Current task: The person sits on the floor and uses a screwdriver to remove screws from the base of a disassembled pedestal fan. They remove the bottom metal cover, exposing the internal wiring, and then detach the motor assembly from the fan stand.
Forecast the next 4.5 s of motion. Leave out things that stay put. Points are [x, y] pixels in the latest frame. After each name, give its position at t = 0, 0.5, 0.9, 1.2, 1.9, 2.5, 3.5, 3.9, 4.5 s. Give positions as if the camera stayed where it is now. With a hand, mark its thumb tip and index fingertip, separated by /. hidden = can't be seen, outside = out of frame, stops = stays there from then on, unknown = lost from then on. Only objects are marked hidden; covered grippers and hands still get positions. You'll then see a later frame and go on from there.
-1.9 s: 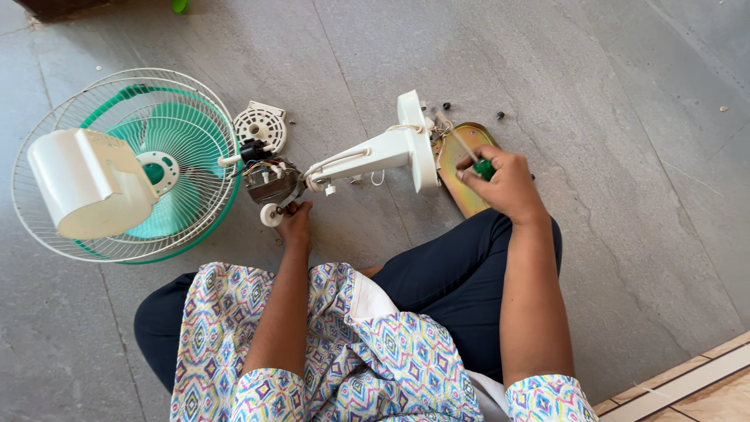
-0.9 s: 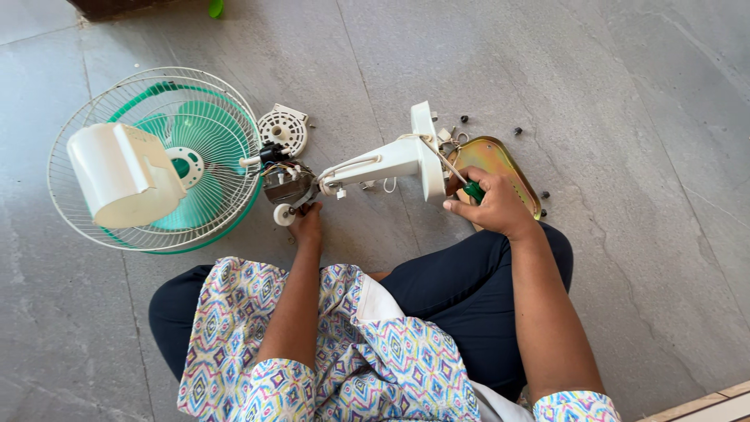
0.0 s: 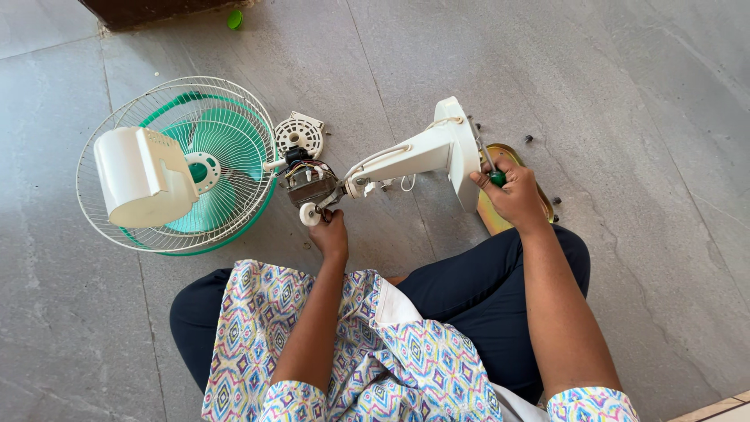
green-handled screwdriver: [491, 164] [495, 131] [493, 123] [494, 130] [509, 178] [534, 183] stops
white fan stand with motor: [404, 158] [408, 151] [410, 151] [411, 152] [398, 150] [397, 148] [404, 138] [413, 143] [416, 147]
left hand: [338, 212]/[333, 220] [348, 219]/[341, 226] [352, 224]/[345, 233] [351, 222]/[345, 235] [348, 220]/[342, 239] [348, 218]/[343, 236] [357, 213]/[347, 228] [359, 211]/[350, 224] [362, 212]/[353, 226]
right hand: [471, 174]/[480, 177] [475, 140]/[483, 147] [474, 132]/[480, 140] [477, 142]/[484, 145] [502, 180]/[508, 179] [458, 141]/[462, 141] [460, 159]/[466, 136] [465, 163]/[472, 145] [466, 166]/[474, 146]

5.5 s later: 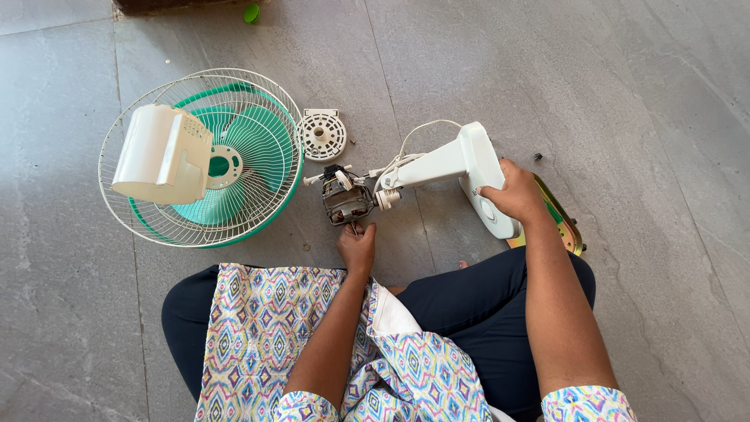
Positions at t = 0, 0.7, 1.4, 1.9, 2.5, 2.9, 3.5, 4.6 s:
white fan stand with motor: [434, 165] [435, 166] [438, 172] [428, 177] [428, 177] [428, 177] [438, 184] [450, 182]
wire fan grille with green blades: [202, 158] [202, 158] [207, 162] [199, 163] [189, 163] [167, 168] stops
left hand: [370, 225]/[362, 236] [375, 233]/[364, 232] [245, 214]/[259, 211] [235, 211]/[245, 204] [202, 222]/[216, 205] [185, 239]/[197, 219] [324, 219]/[330, 226] [357, 226]/[340, 216]
right hand: [480, 193]/[491, 175] [481, 195]/[495, 172] [481, 187]/[515, 154] [428, 224]/[447, 176] [424, 228]/[436, 194] [416, 223]/[416, 203] [406, 218]/[398, 188] [401, 224]/[400, 189]

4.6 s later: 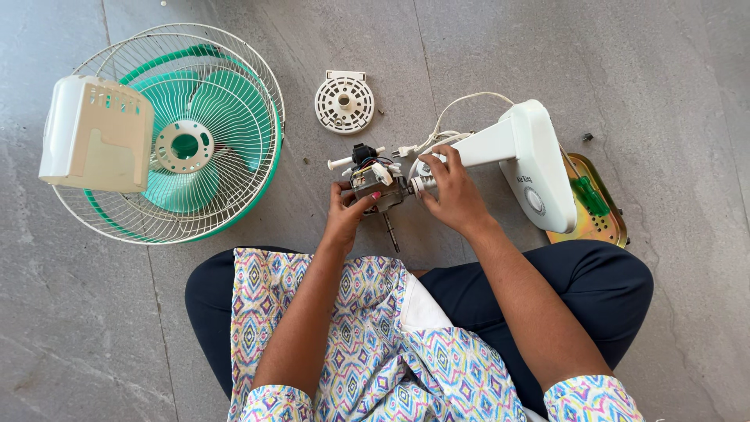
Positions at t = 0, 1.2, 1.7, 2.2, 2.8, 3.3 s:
white fan stand with motor: [478, 150] [505, 145] [503, 136] [507, 146] [510, 154] [507, 156]
left hand: [375, 196]/[356, 184] [388, 205]/[358, 170] [391, 208]/[357, 166] [395, 213]/[363, 176] [400, 217]/[369, 185] [400, 220]/[369, 185]
right hand: [421, 195]/[421, 157] [444, 177]/[454, 166] [443, 179]/[451, 170] [433, 222]/[448, 180] [410, 249]/[414, 211] [419, 235]/[415, 218]

